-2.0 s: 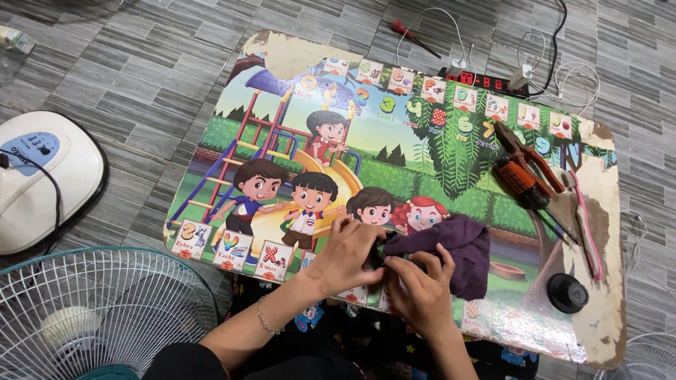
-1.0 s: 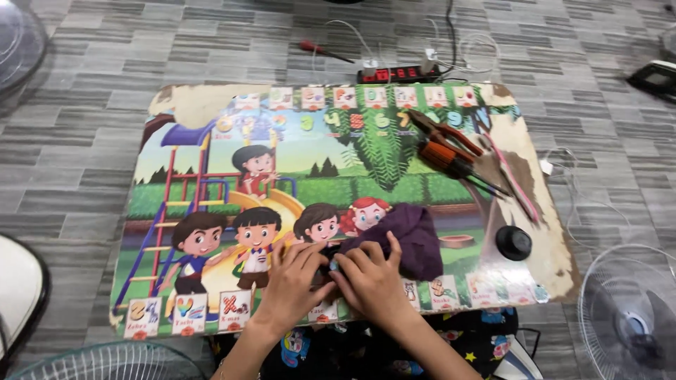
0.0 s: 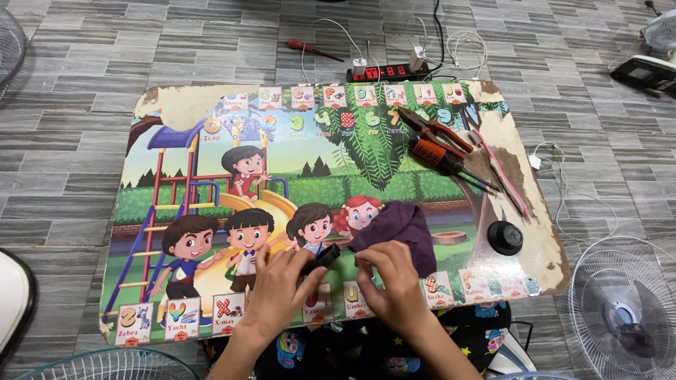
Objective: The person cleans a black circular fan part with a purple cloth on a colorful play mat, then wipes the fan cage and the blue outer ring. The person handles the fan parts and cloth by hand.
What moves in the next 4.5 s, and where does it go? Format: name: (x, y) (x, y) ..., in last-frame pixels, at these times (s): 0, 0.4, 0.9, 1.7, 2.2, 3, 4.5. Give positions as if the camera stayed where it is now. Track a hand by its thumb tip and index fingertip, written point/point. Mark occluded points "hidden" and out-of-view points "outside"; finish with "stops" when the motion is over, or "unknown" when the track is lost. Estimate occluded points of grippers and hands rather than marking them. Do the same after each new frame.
black circular fan nut: (322, 260) (320, 261) (321, 256) (319, 258) (317, 257) (319, 258) (308, 259)
left hand: (324, 271)/(311, 263) (309, 254)/(301, 249) (324, 278)/(312, 239) (324, 280)/(315, 233) (320, 277)/(313, 235) (321, 278)/(315, 238) (300, 276)/(307, 236)
right hand: (360, 270)/(359, 256) (348, 272)/(343, 257) (339, 272)/(335, 254) (342, 262)/(341, 258) (325, 285)/(330, 258) (314, 294)/(333, 255) (301, 274)/(308, 247)

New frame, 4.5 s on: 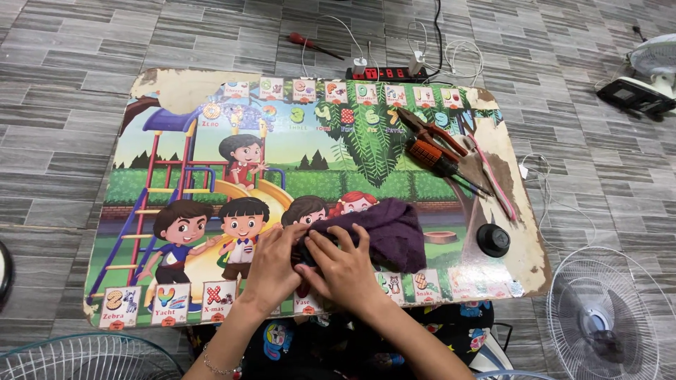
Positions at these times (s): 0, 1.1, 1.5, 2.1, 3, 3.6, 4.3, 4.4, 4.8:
purple cloth: (388, 232) (386, 231) (387, 231) (386, 232) (384, 231) (384, 231) (401, 233) (408, 234) (399, 230)
left hand: (296, 268)/(307, 228) (308, 271)/(308, 217) (309, 272)/(310, 223) (311, 273)/(310, 226) (314, 270)/(302, 227) (319, 271)/(310, 232) (322, 282)/(317, 237) (307, 269)/(308, 237) unknown
right hand: (299, 265)/(307, 239) (315, 256)/(324, 235) (314, 257)/(323, 238) (316, 264)/(324, 244) (309, 287)/(330, 253) (305, 283)/(329, 249) (320, 300)/(340, 272) (335, 292)/(348, 260) (346, 276)/(341, 264)

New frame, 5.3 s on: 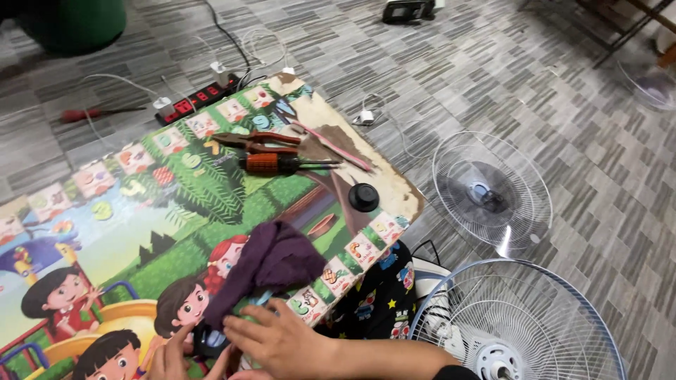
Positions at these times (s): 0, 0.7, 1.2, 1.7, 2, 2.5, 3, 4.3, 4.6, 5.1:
black circular fan nut: (210, 340) (213, 330) (211, 325) (211, 328) (205, 332) (204, 330) (196, 341) (187, 364) (191, 362) (194, 360)
purple cloth: (269, 264) (263, 259) (259, 260) (260, 260) (260, 260) (261, 261) (255, 273) stops
left hand: (227, 347)/(192, 327) (230, 345)/(192, 323) (229, 338)/(186, 327) (229, 341)/(188, 326) (226, 341)/(185, 332) (221, 339)/(184, 342) (215, 348)/(183, 359) (203, 361)/(172, 346) (209, 360)/(174, 343) (211, 361)/(176, 346)
right hand: (234, 370)/(227, 329) (230, 378)/(226, 327) outside/(230, 318) outside/(222, 321) outside/(222, 329) outside/(222, 330) outside/(214, 346) outside/(209, 341) outside/(204, 340) outside/(193, 332)

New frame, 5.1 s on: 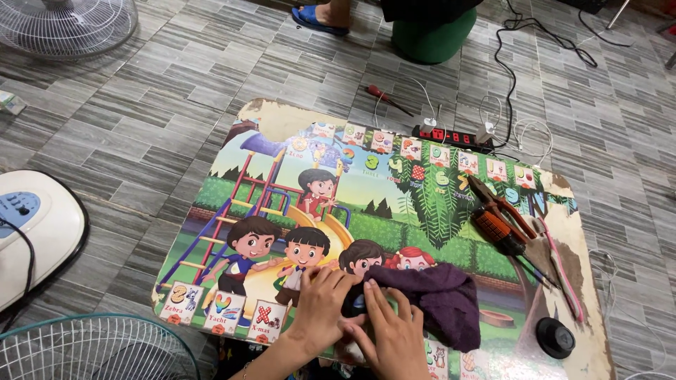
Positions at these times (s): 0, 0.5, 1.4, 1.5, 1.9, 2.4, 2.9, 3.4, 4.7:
left hand: (362, 314)/(359, 281) (364, 315)/(359, 277) (366, 312)/(361, 280) (368, 311)/(360, 280) (364, 312)/(360, 280) (363, 312)/(360, 279) (366, 310)/(359, 279) (366, 310)/(359, 278) (362, 322)/(345, 286)
right hand: (347, 326)/(370, 284) (354, 329)/(373, 296) (354, 325)/(375, 296) (354, 321)/(375, 292) (350, 327)/(372, 300) (351, 329)/(372, 300) (346, 333)/(374, 300) (352, 340)/(372, 307) (355, 330)/(377, 299)

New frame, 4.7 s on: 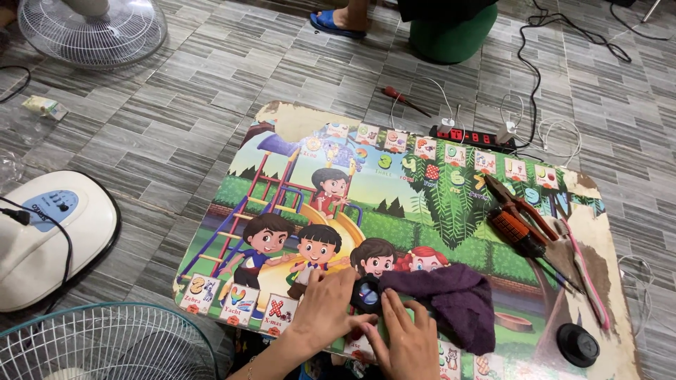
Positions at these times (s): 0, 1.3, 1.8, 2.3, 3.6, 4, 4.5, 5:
black circular fan nut: (367, 294) (374, 297) (372, 295) (373, 297) (374, 298) (369, 300) (367, 312) (365, 318)
left hand: (372, 318)/(355, 282) (382, 316)/(357, 270) (387, 319)/(357, 282) (374, 309)/(358, 286) (371, 307)/(359, 288) (372, 316)/(359, 287) (371, 340)/(363, 299) (354, 341)/(376, 302)
right hand: (365, 326)/(387, 295) (379, 337)/(389, 311) (370, 333)/(381, 304) (350, 353)/(374, 291) (368, 322)/(373, 293) (359, 320)/(373, 292) (371, 332)/(368, 308) (356, 354)/(360, 318)

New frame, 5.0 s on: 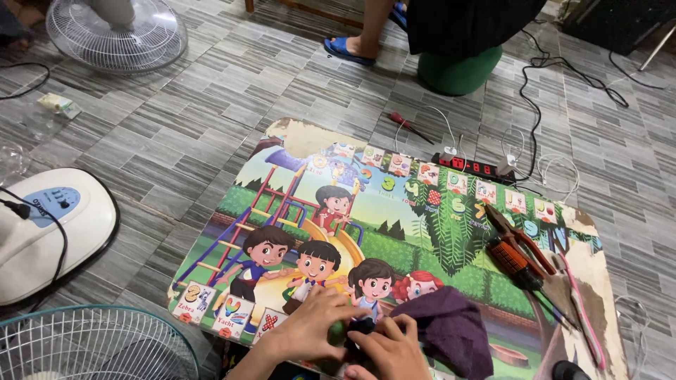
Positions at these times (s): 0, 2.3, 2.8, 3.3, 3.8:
black circular fan nut: (356, 331) hidden hidden (351, 342) (348, 351)
left hand: (344, 354)/(368, 316) (333, 328)/(330, 333) (342, 328)/(346, 325) (350, 333)/(354, 329) (350, 356)/(362, 334)

